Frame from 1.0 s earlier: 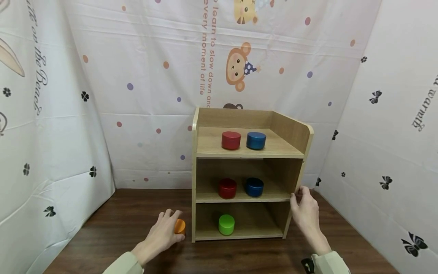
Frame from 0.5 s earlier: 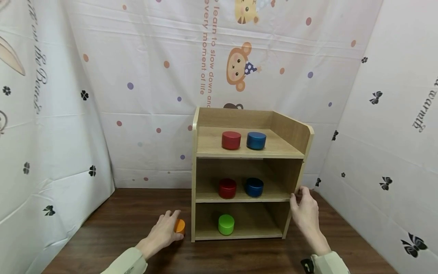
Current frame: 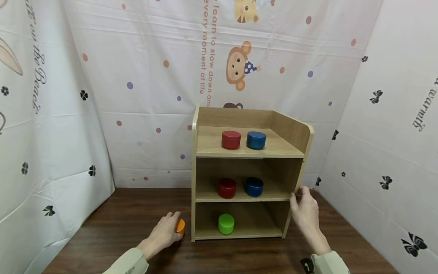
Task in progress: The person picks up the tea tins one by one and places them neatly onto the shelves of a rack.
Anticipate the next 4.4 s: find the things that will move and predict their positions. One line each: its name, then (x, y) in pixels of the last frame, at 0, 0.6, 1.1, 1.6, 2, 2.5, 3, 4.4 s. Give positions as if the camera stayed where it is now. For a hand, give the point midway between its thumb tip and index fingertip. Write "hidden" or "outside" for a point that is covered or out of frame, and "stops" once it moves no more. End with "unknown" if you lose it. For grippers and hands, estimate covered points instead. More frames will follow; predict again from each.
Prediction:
orange tea tin: (179, 226) (179, 228) (179, 232) (187, 238) (199, 240) (220, 232) (242, 228) hidden
left hand: (181, 227) (179, 229) (182, 234) (190, 244) (203, 246) (225, 236) (245, 232) unknown

